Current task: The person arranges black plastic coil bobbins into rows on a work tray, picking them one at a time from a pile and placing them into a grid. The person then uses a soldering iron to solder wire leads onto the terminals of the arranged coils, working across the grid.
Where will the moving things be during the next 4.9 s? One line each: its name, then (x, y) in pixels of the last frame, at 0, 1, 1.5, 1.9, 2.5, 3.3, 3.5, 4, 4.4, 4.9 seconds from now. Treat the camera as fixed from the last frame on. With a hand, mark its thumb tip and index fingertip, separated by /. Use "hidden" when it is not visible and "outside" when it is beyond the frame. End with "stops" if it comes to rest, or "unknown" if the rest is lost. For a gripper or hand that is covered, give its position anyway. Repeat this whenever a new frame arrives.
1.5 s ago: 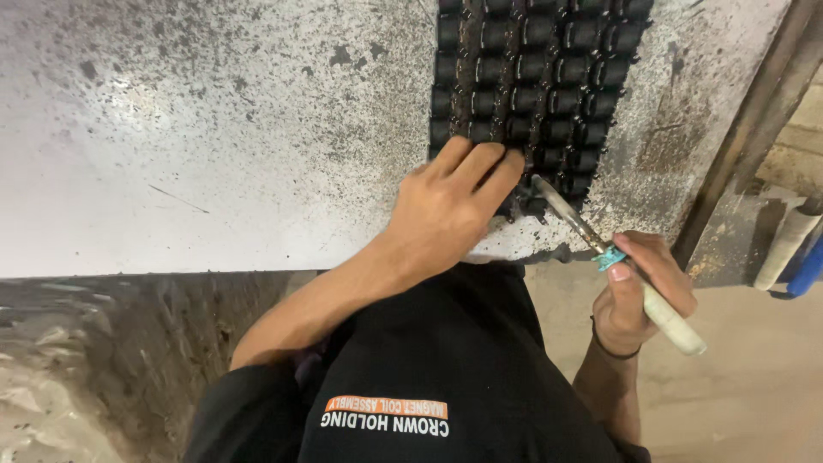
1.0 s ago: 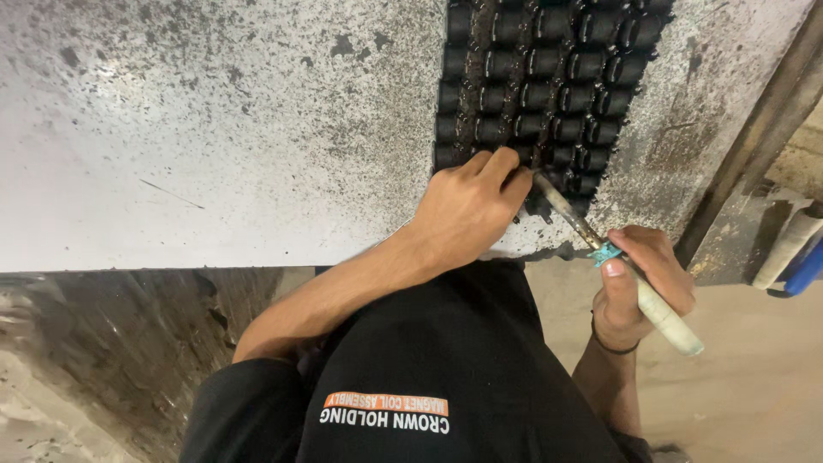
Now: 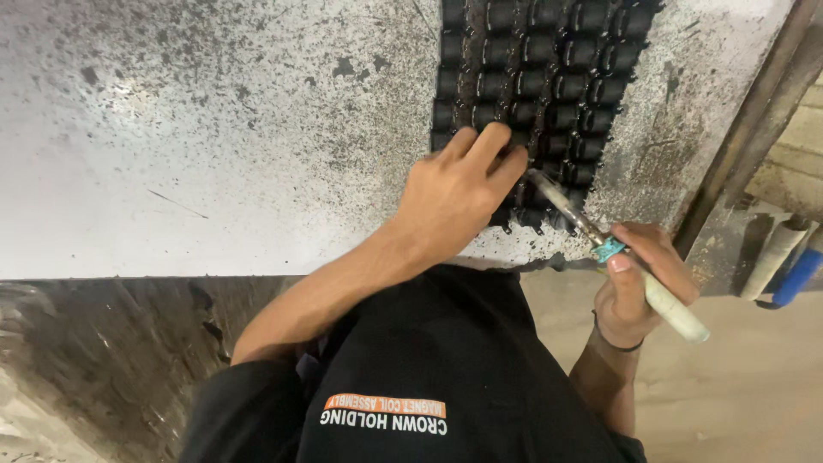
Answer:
white soldering iron with teal collar: (611, 250) (614, 266) (613, 241) (604, 238) (617, 229) (624, 207) (621, 206) (620, 196) (644, 183) (641, 170)
short piece of solder wire: hidden (529, 179) (530, 162) (534, 156) hidden hidden hidden hidden hidden hidden
left hand: (501, 176)/(521, 147) (496, 200)/(513, 171) (503, 179)/(512, 158) (509, 184)/(518, 162) (511, 187)/(525, 158) (515, 159)/(529, 134) (515, 161)/(530, 136) (520, 151)/(530, 127) (528, 78)/(564, 35) (520, 128)/(535, 106)
right hand: (618, 262)/(623, 236) (618, 272)/(627, 249) (621, 248)/(624, 224) (604, 239)/(614, 220) (619, 235)/(632, 214) (633, 216)/(638, 186) (622, 208)/(635, 183) (620, 204)/(639, 178) (658, 197)/(665, 165) (648, 179)/(661, 157)

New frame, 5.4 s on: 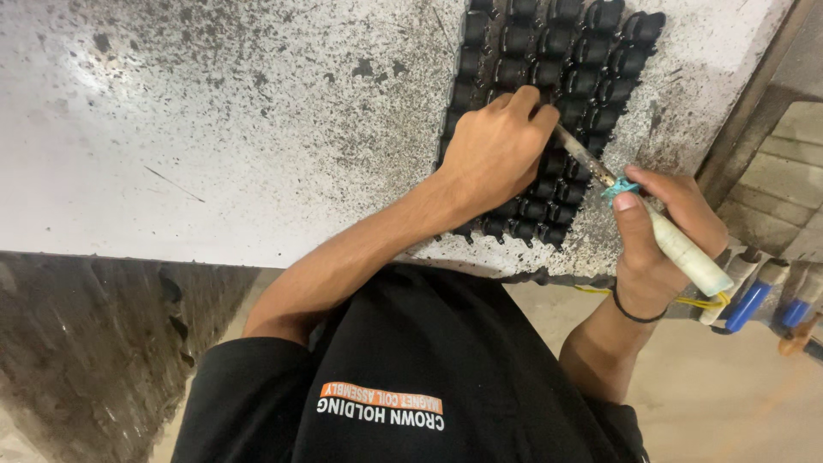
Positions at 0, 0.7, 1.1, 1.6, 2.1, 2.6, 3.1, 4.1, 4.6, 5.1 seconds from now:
white soldering iron with teal collar: (621, 190) (641, 174) (640, 169) (635, 159) (655, 161) (658, 150) (652, 151) (662, 156) (651, 147) (648, 144)
short piece of solder wire: hidden (563, 74) hidden hidden hidden (565, 53) hidden hidden hidden hidden
left hand: (523, 147)/(535, 125) (537, 88)/(555, 61) (528, 121)/(541, 101) (529, 117)/(544, 97) (561, 104)/(579, 75) (526, 71)/(548, 43) (525, 99)/(541, 79) (528, 87)/(548, 66) (531, 101)/(535, 90) (525, 100)/(537, 82)
right hand: (617, 192)/(635, 169) (653, 188)/(672, 165) (645, 177)/(665, 157) (631, 163)/(651, 140) (664, 165)/(687, 147) (665, 162)/(681, 136) (663, 157)/(670, 139) (675, 159)/(687, 139) (659, 155)/(667, 137) (659, 153)/(664, 135)

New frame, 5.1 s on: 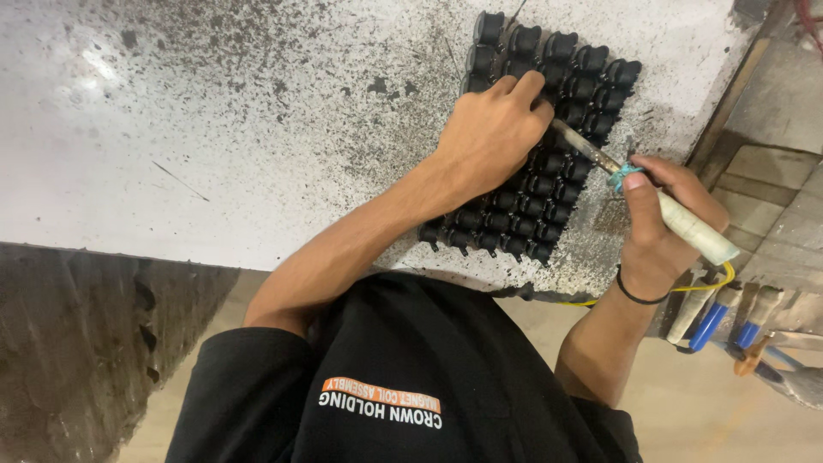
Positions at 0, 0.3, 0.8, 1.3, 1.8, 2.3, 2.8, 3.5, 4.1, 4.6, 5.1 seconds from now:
white soldering iron with teal collar: (625, 176) (640, 173) (638, 163) (634, 152) (632, 148) (655, 141) (655, 130) (652, 119) (665, 155) (640, 343) (661, 287)
short piece of solder wire: hidden hidden hidden hidden hidden hidden hidden hidden (565, 78) (576, 333) (565, 328)
left hand: (517, 130)/(529, 115) (530, 98)/(546, 80) (530, 107)/(543, 90) (534, 107)/(545, 95) (541, 104)/(552, 87) (596, 19)/outside (543, 74)/(557, 59) (546, 80)/(559, 66) (542, 88)/(548, 77) (559, 332)/(578, 326) (549, 329)/(566, 325)
right hand: (634, 184)/(638, 169) (657, 182)/(665, 161) (646, 173)/(656, 150) (639, 162)/(644, 141) (638, 157)/(644, 139) (668, 151)/(683, 130) (664, 141)/(682, 120) (657, 128)/(672, 106) (673, 169)/(688, 149) (653, 364)/(653, 340) (639, 312)/(662, 308)

